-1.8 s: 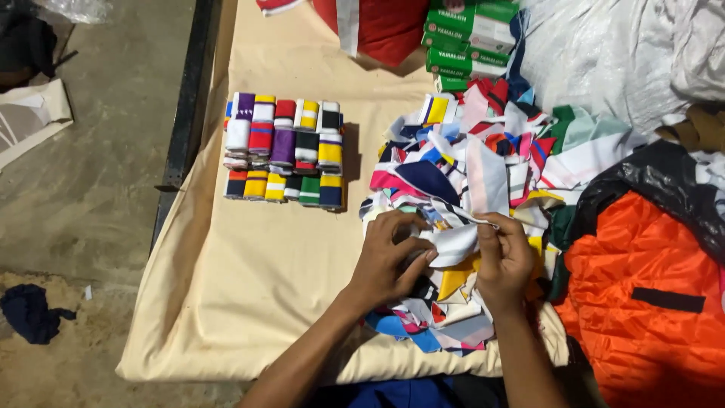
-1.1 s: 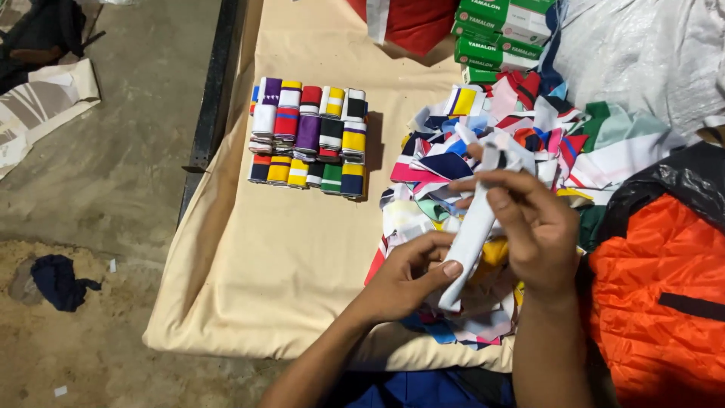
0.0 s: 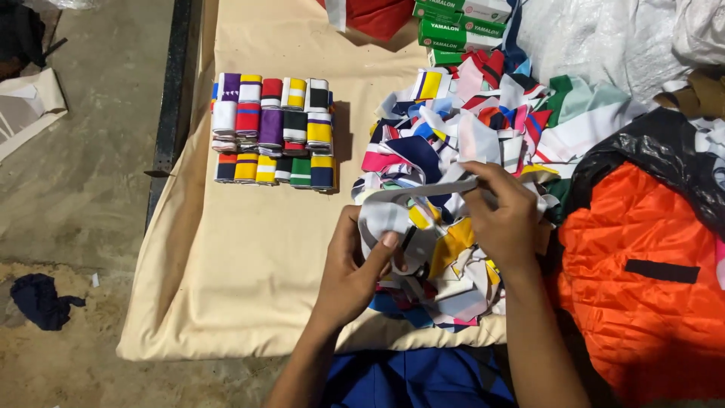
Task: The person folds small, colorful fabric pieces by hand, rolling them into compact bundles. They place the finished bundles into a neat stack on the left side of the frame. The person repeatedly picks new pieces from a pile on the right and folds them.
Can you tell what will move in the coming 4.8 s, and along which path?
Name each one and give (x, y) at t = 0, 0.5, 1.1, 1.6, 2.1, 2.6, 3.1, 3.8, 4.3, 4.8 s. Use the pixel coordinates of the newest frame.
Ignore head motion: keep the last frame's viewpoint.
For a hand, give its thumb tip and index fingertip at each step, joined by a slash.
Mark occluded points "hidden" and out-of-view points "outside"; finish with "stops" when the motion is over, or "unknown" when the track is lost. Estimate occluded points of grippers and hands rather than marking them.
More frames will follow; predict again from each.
white fabric strip with black stripe: (397, 210) (420, 224) (426, 226) (442, 206) (440, 197) (417, 191) (423, 195) (415, 212) (425, 213) (429, 201)
left hand: (394, 235)/(387, 225) (404, 224)/(422, 204) (408, 227)/(415, 216) (433, 221)/(438, 174) (426, 218)/(435, 171) (401, 181)/(411, 179) (416, 198)/(403, 215) (409, 198)/(411, 186) (424, 212)/(431, 189) (433, 219)/(437, 176)
right hand: (466, 185)/(457, 167) (446, 204)/(430, 193) (455, 204)/(436, 200) (486, 211)/(483, 202) (441, 227)/(443, 229) (438, 208)/(431, 172) (431, 194)/(425, 164) (424, 226)/(411, 202) (439, 208)/(416, 195) (438, 193)/(432, 179)

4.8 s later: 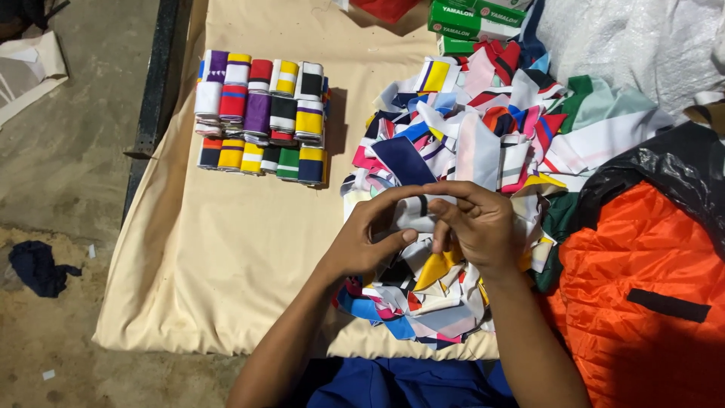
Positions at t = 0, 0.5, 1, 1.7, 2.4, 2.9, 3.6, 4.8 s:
white fabric strip with black stripe: (418, 212) (409, 202) (406, 207) (411, 182) (412, 185) (412, 182) (410, 192) (408, 186)
left hand: (419, 233)/(428, 186) (397, 200)/(412, 186) (402, 202)/(407, 191) (403, 169)/(409, 166) (403, 187)/(406, 183) (403, 188)/(405, 180) (401, 182)/(407, 175) (406, 193)/(404, 178)
right hand: (430, 203)/(424, 186) (421, 204)/(407, 180) (417, 201)/(419, 195) (418, 177)/(420, 170) (415, 193)/(414, 182) (417, 190)/(418, 182) (430, 181)/(418, 185) (420, 192)/(419, 183)

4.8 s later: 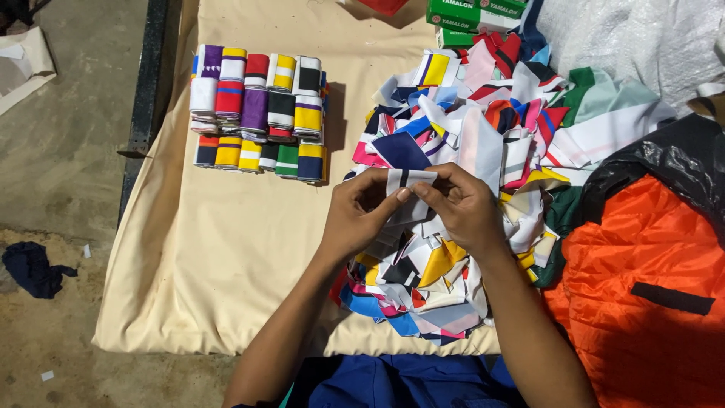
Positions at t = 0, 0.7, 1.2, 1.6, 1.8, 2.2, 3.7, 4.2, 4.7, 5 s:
white fabric strip with black stripe: (410, 184) (409, 179) (409, 195) (408, 183) (410, 181) (409, 188) (410, 193) (410, 179) (435, 172) (425, 177)
left hand: (409, 191)/(407, 176) (395, 185)/(400, 171) (383, 189)/(400, 189) (399, 184)/(396, 166) (407, 194)/(397, 164) (395, 196)/(388, 159) (397, 191)/(402, 177) (403, 193)/(391, 153) (421, 184)/(402, 126) (391, 162)/(392, 137)
right hand: (422, 190)/(421, 181) (426, 192)/(421, 180) (437, 190)/(423, 187) (416, 201)/(414, 161) (421, 191)/(416, 189) (422, 194)/(413, 185) (441, 188)/(419, 179) (422, 192)/(420, 181) (442, 190)/(443, 169) (443, 170)/(433, 163)

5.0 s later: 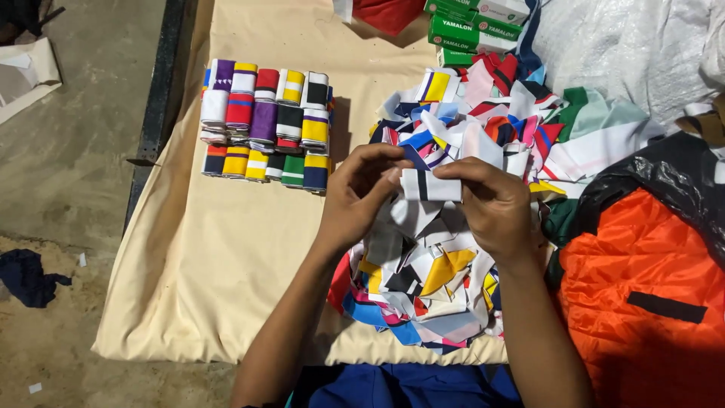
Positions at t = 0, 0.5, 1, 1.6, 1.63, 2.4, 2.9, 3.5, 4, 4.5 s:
white fabric strip with black stripe: (431, 186) (415, 193) (411, 186) (417, 181) (418, 181) (422, 193) (413, 191) (414, 180) (418, 184) (423, 183)
left hand: (399, 171)/(400, 148) (405, 182)/(409, 167) (407, 183)/(406, 167) (417, 198)/(407, 167) (418, 197)/(407, 166) (405, 194)/(406, 178) (409, 193)/(407, 178) (412, 187)/(410, 171) (411, 193)/(404, 175) (407, 188)/(405, 180)
right hand: (448, 180)/(439, 173) (434, 189)/(419, 186) (426, 189)/(424, 178) (427, 191)/(427, 184) (428, 191)/(427, 184) (438, 198)/(429, 181) (441, 194)/(421, 181) (433, 198)/(426, 186) (430, 192)/(418, 186) (438, 193)/(425, 185)

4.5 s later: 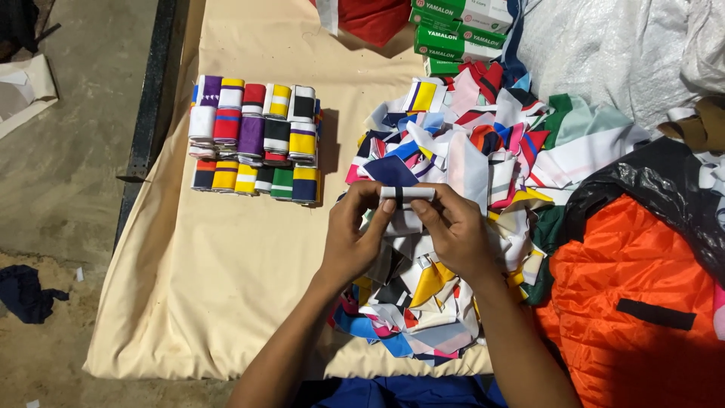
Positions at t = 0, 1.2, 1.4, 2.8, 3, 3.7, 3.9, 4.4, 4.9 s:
white fabric strip with black stripe: (407, 196) (395, 196) (398, 195) (385, 186) (384, 187) (397, 192) (399, 192) (397, 199) (394, 202)
left hand: (391, 201)/(389, 193) (393, 202)/(390, 187) (397, 207)/(393, 192) (380, 189)/(379, 173) (377, 192)/(381, 177) (390, 203)/(390, 190) (391, 205)/(390, 188) (392, 205)/(389, 186) (388, 196)/(391, 189)
right hand: (421, 205)/(409, 197) (411, 210)/(404, 196) (414, 205)/(408, 194) (398, 212)/(399, 161) (395, 213)/(398, 161) (404, 209)/(402, 197) (410, 205)/(405, 195) (431, 208)/(411, 176) (407, 207)/(401, 195)

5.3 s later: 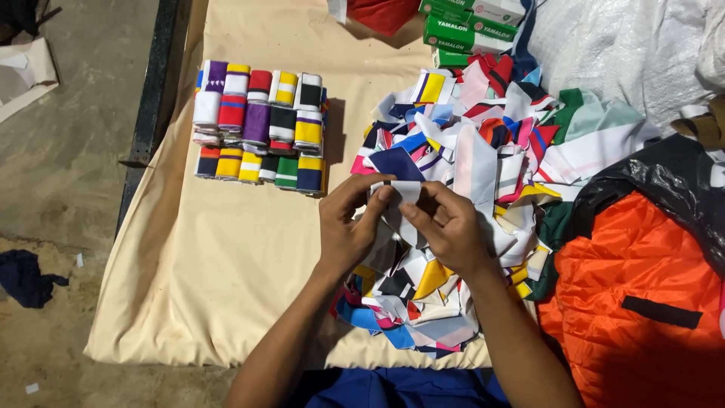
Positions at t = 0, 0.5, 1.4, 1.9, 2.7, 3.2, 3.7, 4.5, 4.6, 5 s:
left hand: (391, 185)/(395, 175) (403, 196)/(382, 157) (402, 193)/(398, 178) (406, 201)/(398, 187) (398, 193)/(392, 179) (371, 188)/(399, 171) (396, 199)/(394, 186) (382, 184)/(395, 166) (364, 183)/(383, 162) (396, 187)/(391, 170)
right hand: (406, 207)/(402, 197) (418, 198)/(415, 188) (415, 198)/(413, 178) (426, 192)/(421, 181) (420, 200)/(416, 185) (446, 200)/(434, 184) (411, 207)/(408, 190) (428, 195)/(422, 183) (436, 192)/(420, 181) (402, 208)/(404, 156)

